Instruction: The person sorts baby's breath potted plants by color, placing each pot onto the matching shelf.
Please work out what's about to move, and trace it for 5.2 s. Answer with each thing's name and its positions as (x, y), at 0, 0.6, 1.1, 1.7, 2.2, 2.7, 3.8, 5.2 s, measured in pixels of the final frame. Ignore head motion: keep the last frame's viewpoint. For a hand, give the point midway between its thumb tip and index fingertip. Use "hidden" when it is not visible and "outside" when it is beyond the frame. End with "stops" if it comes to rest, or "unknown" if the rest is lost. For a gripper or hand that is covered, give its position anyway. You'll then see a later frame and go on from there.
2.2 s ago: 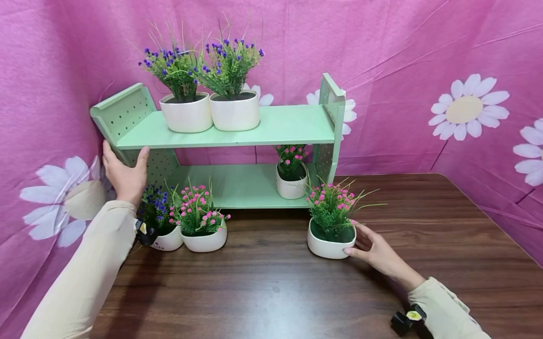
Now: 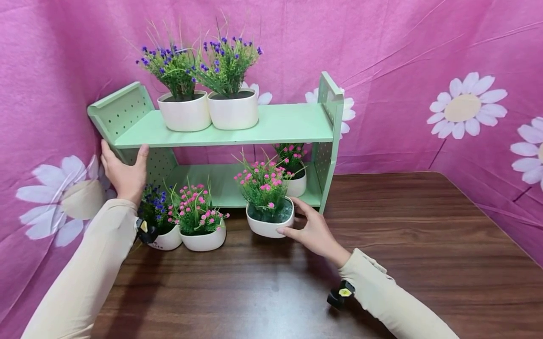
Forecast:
pink baby's breath in white pot: (268, 202) (257, 189) (258, 181) (257, 178) (253, 177) (251, 173) stops
right hand: (288, 215) (274, 200) (270, 191) (271, 194) (267, 194) (264, 186) (263, 193) (217, 226)

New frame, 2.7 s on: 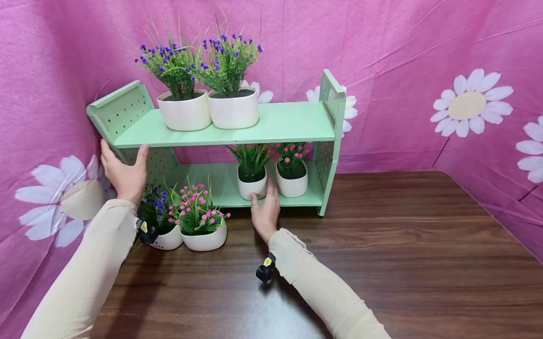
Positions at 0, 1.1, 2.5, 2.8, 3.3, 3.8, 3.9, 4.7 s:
pink baby's breath in white pot: (201, 220) (201, 220) (200, 220) (200, 221) (206, 223) (208, 214) (207, 206) (215, 185)
right hand: (265, 185) (264, 193) (217, 225) (217, 228) (223, 231) (225, 222) (224, 215) (229, 195)

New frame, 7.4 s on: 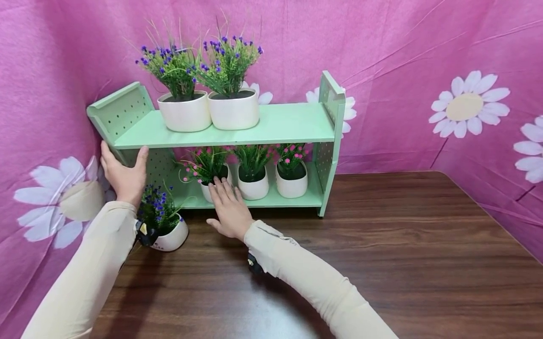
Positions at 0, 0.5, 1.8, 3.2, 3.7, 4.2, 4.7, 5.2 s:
right hand: (211, 202) (207, 201) (253, 205) (344, 129) (338, 121) stops

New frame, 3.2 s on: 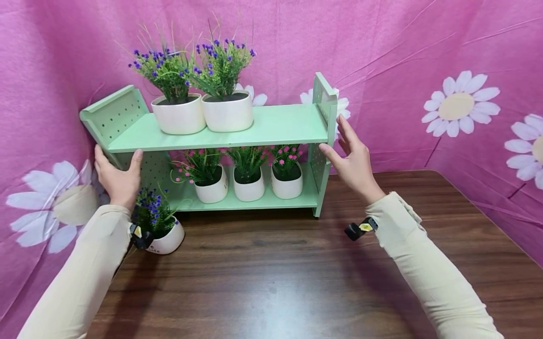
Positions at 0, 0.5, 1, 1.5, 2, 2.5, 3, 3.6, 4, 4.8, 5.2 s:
left hand: (116, 145) (116, 145) (121, 163) (129, 210) (113, 242) (117, 255) (145, 242) (158, 238) stops

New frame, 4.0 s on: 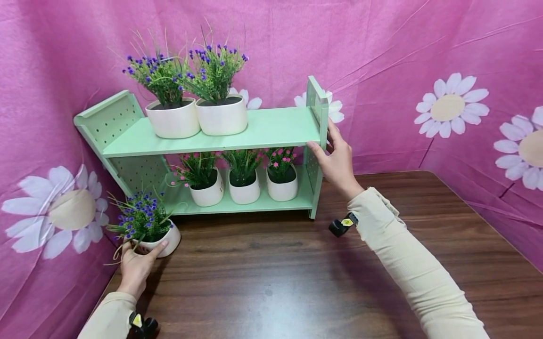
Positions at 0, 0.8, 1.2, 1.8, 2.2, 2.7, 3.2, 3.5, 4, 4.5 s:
purple baby's breath in white lettered pot: (152, 227) (152, 225) (154, 228) (182, 217) (209, 208) (242, 195) (256, 166) (262, 137) (267, 110) (268, 99)
left hand: (155, 241) (156, 238) (157, 239) (191, 227) (214, 224) (247, 210) (257, 180) (269, 150) (280, 131) (265, 113)

